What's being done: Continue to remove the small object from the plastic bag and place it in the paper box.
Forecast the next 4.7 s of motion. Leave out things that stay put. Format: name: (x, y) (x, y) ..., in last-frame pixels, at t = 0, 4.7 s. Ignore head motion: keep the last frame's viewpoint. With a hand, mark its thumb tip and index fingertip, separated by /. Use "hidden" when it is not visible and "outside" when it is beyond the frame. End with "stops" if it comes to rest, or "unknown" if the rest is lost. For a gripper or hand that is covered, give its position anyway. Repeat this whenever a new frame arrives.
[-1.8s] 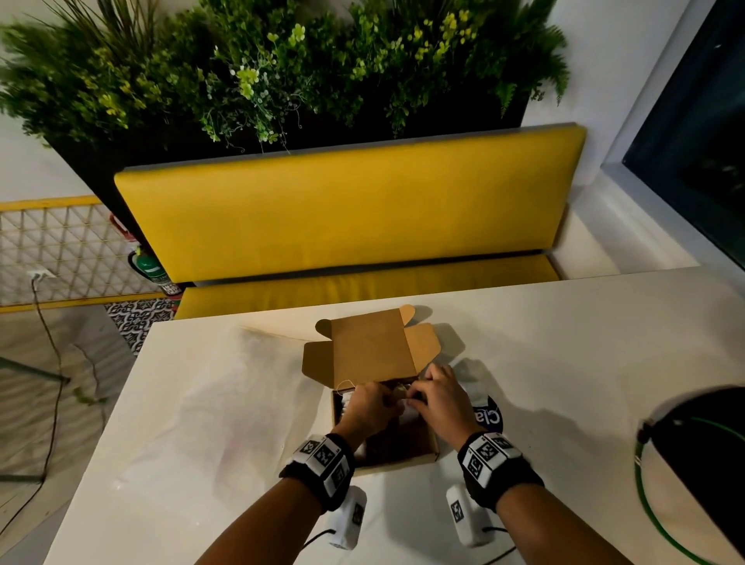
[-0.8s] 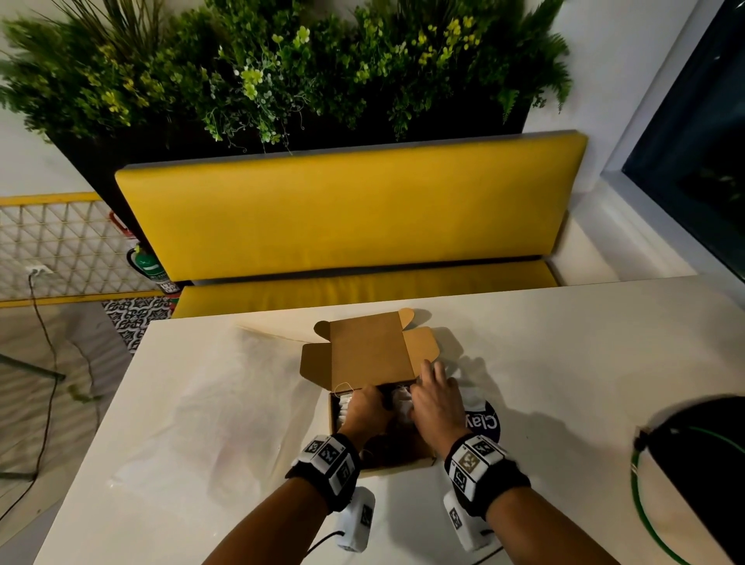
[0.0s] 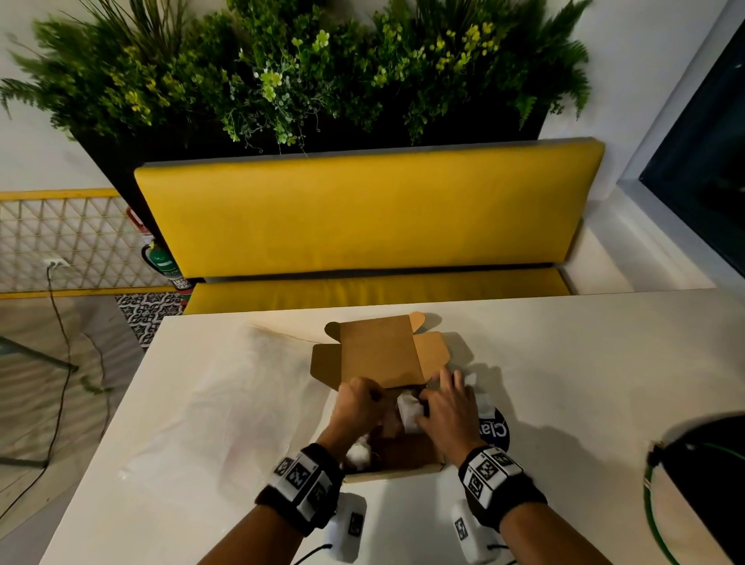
left hand: (385, 398)/(385, 402) (232, 477)/(243, 478)
right hand: (412, 414)/(421, 401) (231, 474)/(232, 461)

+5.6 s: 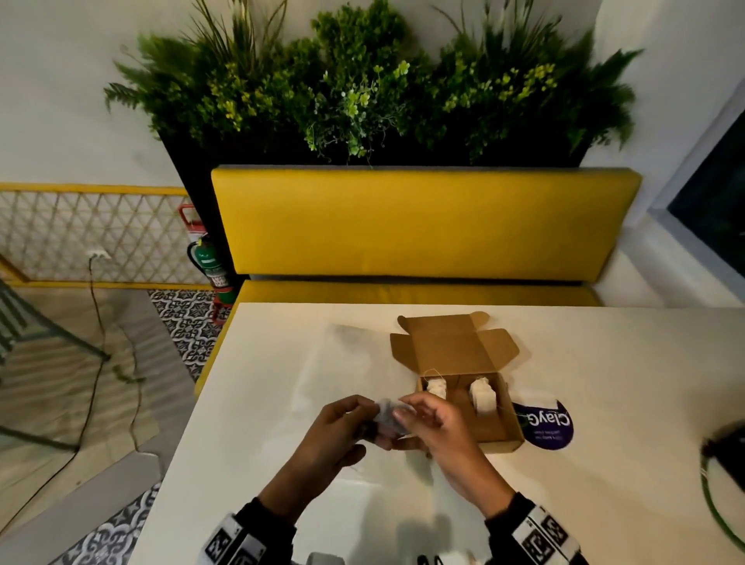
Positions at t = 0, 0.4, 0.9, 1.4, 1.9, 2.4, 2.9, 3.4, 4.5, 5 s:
small white tea bag: (390, 417) (424, 400) (439, 387) (470, 401) (504, 398) (497, 412) (493, 404) (494, 395) hidden hidden
small white tea bag: hidden hidden hidden hidden (455, 416) (472, 412) (471, 419) (489, 420) stops
left hand: (375, 409)/(382, 424) (416, 394)/(419, 402) (428, 392)/(428, 386) (473, 378)/(473, 384) (475, 383)/(478, 389) (471, 418)/(464, 394) (476, 400)/(476, 399) (491, 406)/(488, 400) (495, 402)/(499, 392) (495, 405)/(500, 396)
right hand: (395, 412)/(394, 407) (437, 396)/(434, 388) (456, 382)/(454, 381) (478, 383)/(481, 386) (514, 392)/(516, 391) (499, 408)/(505, 403) (495, 401)/(501, 399) (500, 397)/(502, 389) (499, 397)/(501, 397) (499, 401)/(499, 396)

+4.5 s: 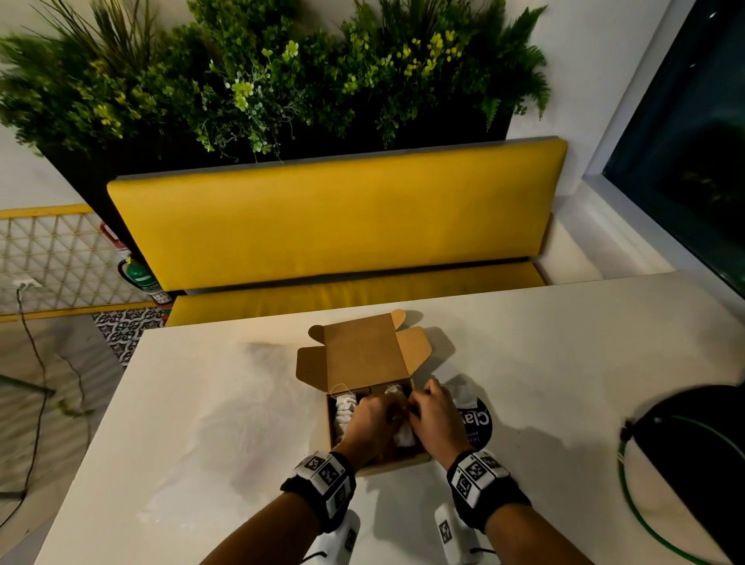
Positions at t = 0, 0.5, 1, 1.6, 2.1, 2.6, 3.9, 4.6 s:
translucent plastic bag: (235, 433) (235, 433) (235, 433) (235, 433) (221, 440) (197, 441) (199, 427) (131, 451)
left hand: (401, 414)/(407, 402) (399, 418)/(407, 406) (386, 413)/(389, 398) (199, 509)/(213, 492) outside/(215, 529) (233, 487)/(237, 477) (258, 441)/(260, 447) (205, 471)/(206, 478)
right hand: (406, 408)/(410, 407) (407, 412)/(408, 406) (405, 408)/(411, 401) (243, 516)/(242, 495) (210, 515)/(214, 509) (189, 502)/(188, 491) (226, 433)/(231, 430) (221, 427)/(213, 426)

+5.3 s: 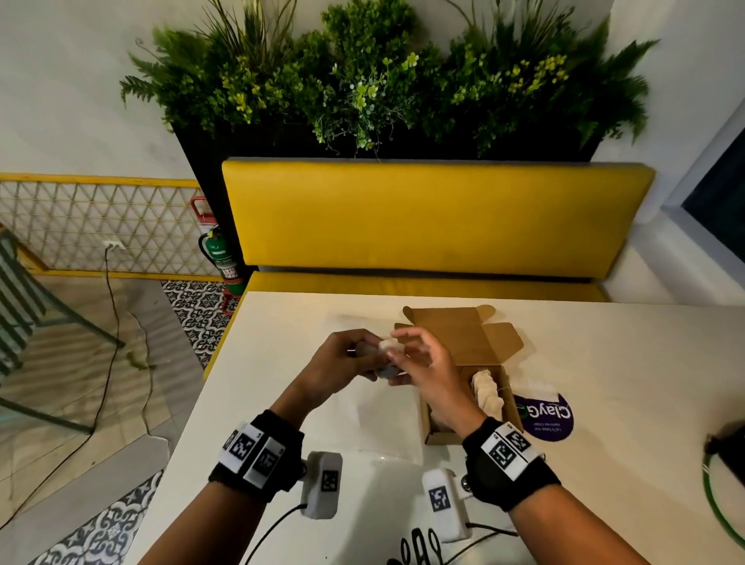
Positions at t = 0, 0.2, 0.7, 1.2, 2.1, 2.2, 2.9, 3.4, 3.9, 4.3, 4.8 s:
small white tea bag: (388, 351) (412, 348) (435, 346) (455, 345) (457, 329) (453, 331) (457, 330) (465, 320) (489, 366) (504, 377) (499, 393)
small white tea bag: (390, 367) (415, 362) (466, 359) (486, 353) (470, 359) (472, 357) (494, 371) (494, 369) (502, 384) (515, 395) (520, 398)
left hand: (387, 355)/(386, 351) (392, 345)/(402, 343) (431, 351)/(436, 323) (476, 352)/(471, 352) (469, 341)/(467, 337) (465, 343)/(464, 337) (458, 319)/(465, 320) (468, 322)/(466, 313) (470, 344)/(472, 345) (493, 385)/(502, 373) (520, 386)/(516, 385)
right hand: (388, 350)/(393, 336) (420, 346)/(420, 338) (472, 350)/(474, 342) (490, 352)/(484, 339) (478, 349)/(475, 346) (481, 348)/(478, 345) (502, 362)/(500, 357) (504, 361)/(503, 358) (511, 371)/(512, 371) (513, 380)/(514, 382) (517, 373)/(520, 373)

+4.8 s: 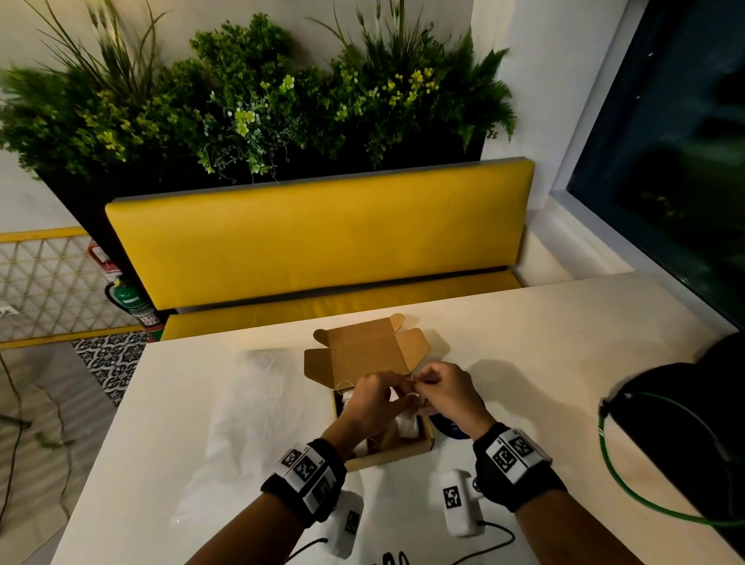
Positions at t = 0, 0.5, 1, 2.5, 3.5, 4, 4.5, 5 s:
translucent plastic bag: (242, 431) (242, 431) (242, 431) (242, 431) (188, 437) (216, 430) (203, 429) (223, 414)
small white tea bag: (419, 408) (426, 409) (411, 414) (402, 430) stops
left hand: (416, 396)/(413, 395) (394, 411)/(396, 406) (401, 404)/(405, 402) (219, 496)/(238, 502) unknown
right hand: (413, 383)/(415, 382) (432, 400)/(435, 401) (415, 406)/(418, 404) (291, 509)/(283, 476) (197, 488)/(197, 479) (210, 500)/(213, 486) (231, 449)/(236, 440) (257, 438)/(256, 437)

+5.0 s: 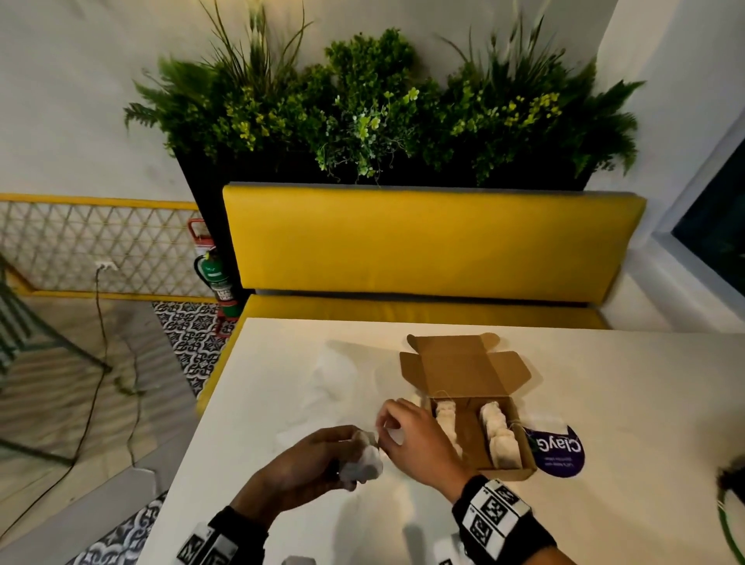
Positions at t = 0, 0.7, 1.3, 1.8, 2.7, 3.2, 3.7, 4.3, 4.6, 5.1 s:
translucent plastic bag: (338, 398) (348, 414) stops
small white tea bag: (363, 457) (447, 401) (479, 411) (476, 430) (471, 434) (470, 436) (484, 438) (502, 424) (507, 422) (508, 427)
small white tea bag: (359, 471) (469, 411) (531, 434) (514, 453) (510, 456) (510, 452) (521, 454) stops
left hand: (364, 450)/(375, 451) (438, 386)/(449, 394) (477, 405)/(477, 406) (475, 418)/(472, 418) (469, 424)/(467, 421) (470, 425)/(467, 424) (482, 426)/(482, 427) (506, 419)/(504, 419) (499, 411)/(502, 408) (501, 417)/(506, 412)
right hand: (379, 429)/(380, 428) (472, 403)/(471, 401) (528, 429)/(532, 427) (503, 447)/(503, 442) (501, 451)/(502, 437) (505, 443)/(508, 437) (494, 433)/(501, 423) (504, 427)/(499, 413) (514, 425)/(505, 419) (515, 433)/(507, 431)

